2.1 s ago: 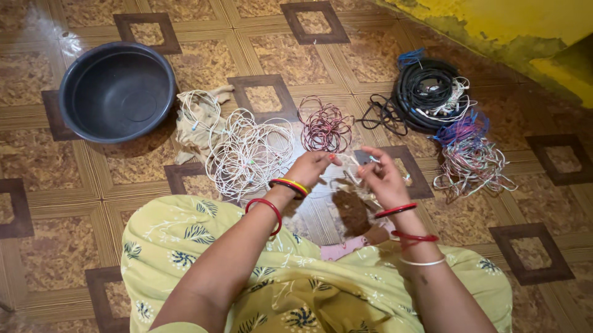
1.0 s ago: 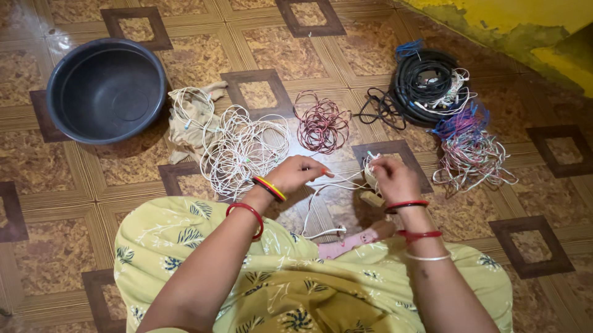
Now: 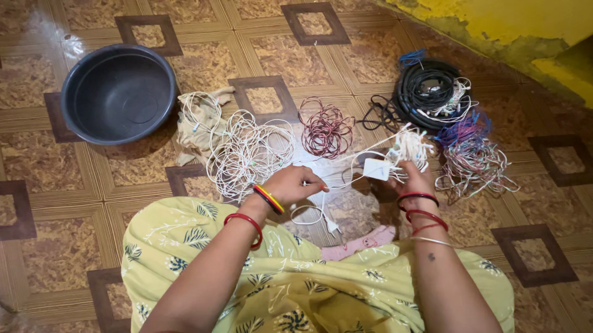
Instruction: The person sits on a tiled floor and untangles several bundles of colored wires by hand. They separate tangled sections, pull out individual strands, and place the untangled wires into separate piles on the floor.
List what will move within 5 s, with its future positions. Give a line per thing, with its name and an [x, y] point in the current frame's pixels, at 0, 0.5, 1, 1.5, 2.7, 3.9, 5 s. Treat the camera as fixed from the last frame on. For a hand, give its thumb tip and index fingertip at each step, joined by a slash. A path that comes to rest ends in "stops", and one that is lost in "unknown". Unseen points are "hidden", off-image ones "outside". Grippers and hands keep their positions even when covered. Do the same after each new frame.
white string-light bundle with controller box and plug: [408, 149] [417, 148] [416, 140] [415, 147] [414, 149] [419, 152] [382, 166]
left hand: [320, 189]/[322, 190] [287, 147]/[299, 149] [297, 187]/[295, 189] [294, 173]/[291, 173] [326, 194]/[327, 184] [328, 205]/[327, 197] [323, 132]/[320, 136]
right hand: [402, 163]/[406, 157] [421, 159]/[410, 152] [429, 153]/[406, 142] [435, 158]/[404, 150] [437, 159]/[408, 156] [436, 161]/[411, 153] [392, 166]/[387, 169]

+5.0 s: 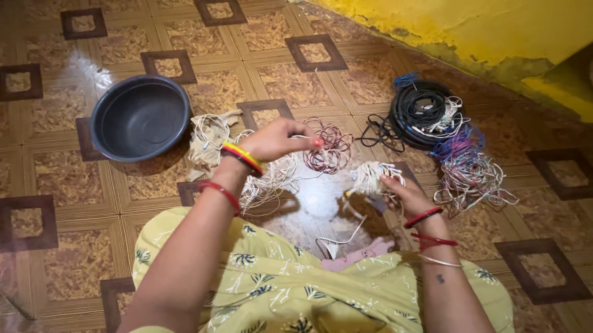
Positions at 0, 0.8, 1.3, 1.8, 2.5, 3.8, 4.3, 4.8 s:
white string-light bundle with controller box and plug: [375, 178] [416, 151] [405, 146] [393, 147] [395, 138] [377, 178] [390, 183] [360, 180]
left hand: [317, 145]/[314, 148] [276, 240]/[276, 241] [344, 176]/[335, 152] [332, 102]/[341, 108] [324, 176]/[342, 174] [323, 141]/[319, 149] [261, 92]/[270, 92] [361, 140]/[368, 123]
right hand: [387, 178]/[382, 182] [437, 159]/[427, 164] [433, 151]/[411, 147] [413, 148]/[395, 150] [422, 144]/[403, 145] [396, 176]/[389, 182] [411, 179]/[409, 184] [348, 161]/[348, 156]

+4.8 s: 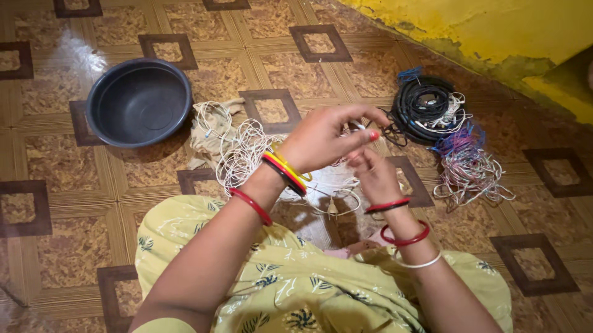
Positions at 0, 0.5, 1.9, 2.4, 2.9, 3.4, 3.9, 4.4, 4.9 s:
white string-light bundle with controller box and plug: [369, 176] [377, 183] [375, 185] [375, 190] [363, 192] [363, 192] [367, 189] [377, 191] [376, 183]
left hand: [374, 135]/[382, 118] [308, 117]/[309, 122] [256, 110]/[248, 94] [337, 176]/[340, 161] [339, 133]/[344, 140] [327, 110]/[334, 109] [317, 107]/[342, 110] [356, 192]/[366, 187] [304, 156]/[307, 169]
right hand: [356, 157]/[356, 153] [503, 125]/[470, 131] [392, 156]/[387, 154] [385, 158]/[374, 150] [376, 163]/[367, 159] [375, 164]/[367, 161] [373, 160]/[368, 155] [381, 153]/[362, 168] [349, 195]/[351, 186]

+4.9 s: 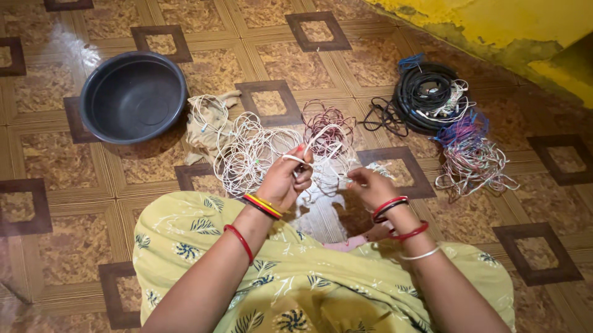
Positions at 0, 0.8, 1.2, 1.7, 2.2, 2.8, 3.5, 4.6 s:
left hand: [301, 149]/[305, 161] [272, 137]/[280, 142] [273, 143]/[280, 145] [265, 140]/[277, 129] [283, 135]/[299, 139] [287, 137]/[303, 137] [319, 148]/[328, 156] [267, 133]/[274, 131]
right hand: [348, 186]/[351, 177] [345, 193]/[348, 184] [324, 191]/[330, 178] [364, 163]/[360, 154] [346, 178]/[337, 166] [324, 207]/[317, 195] [332, 180]/[333, 168] [373, 153]/[367, 150]

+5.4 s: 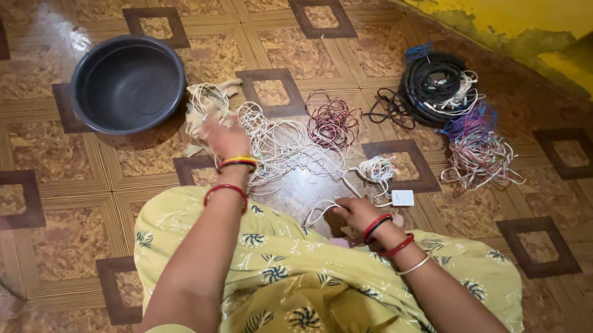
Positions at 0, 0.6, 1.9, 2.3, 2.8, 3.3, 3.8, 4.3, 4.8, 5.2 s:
white string-light bundle with controller box and plug: [375, 169] [372, 172] [370, 173] [368, 170] [375, 175] [379, 177] [372, 112] [373, 116] [370, 120] [364, 124]
left hand: [234, 120]/[219, 115] [337, 180]/[330, 181] [296, 109]/[301, 108] [346, 158]/[349, 160] [371, 159]/[372, 154] [367, 181]/[370, 159] [351, 116]/[344, 114] [354, 155]/[343, 147] [348, 131]/[344, 132] [364, 148]/[367, 140]
right hand: [336, 208]/[338, 208] [337, 204]/[340, 204] [334, 214]/[331, 209] [386, 157]/[350, 163] [389, 154]/[374, 155] [417, 152]/[393, 169] [424, 144]/[403, 153] [450, 144]/[433, 164] [392, 150]/[383, 159] [356, 168]/[350, 153]

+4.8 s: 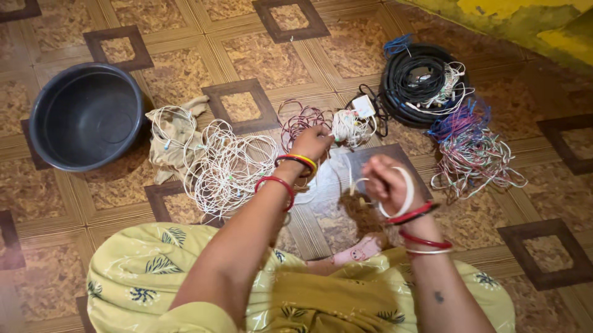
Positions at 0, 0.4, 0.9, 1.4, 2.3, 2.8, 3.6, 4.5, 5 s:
white string-light bundle with controller box and plug: [352, 127] [344, 133] [348, 145] [346, 146] [386, 145] [390, 147] [370, 135] [324, 139] [335, 141]
left hand: [332, 138]/[330, 138] [342, 163]/[347, 152] [336, 232]/[340, 229] [314, 147]/[310, 146] [360, 114]/[363, 94] [336, 39]/[322, 35] [368, 135]/[368, 153] [305, 134]/[311, 135] [313, 130]/[335, 141]
right hand: [375, 162]/[366, 172] [342, 180]/[335, 163] [395, 160]/[388, 158] [373, 163]/[399, 159] [385, 159]/[387, 154] [400, 152]/[395, 153] [370, 161]/[379, 142] [374, 159]/[374, 153] [357, 170]/[370, 134]

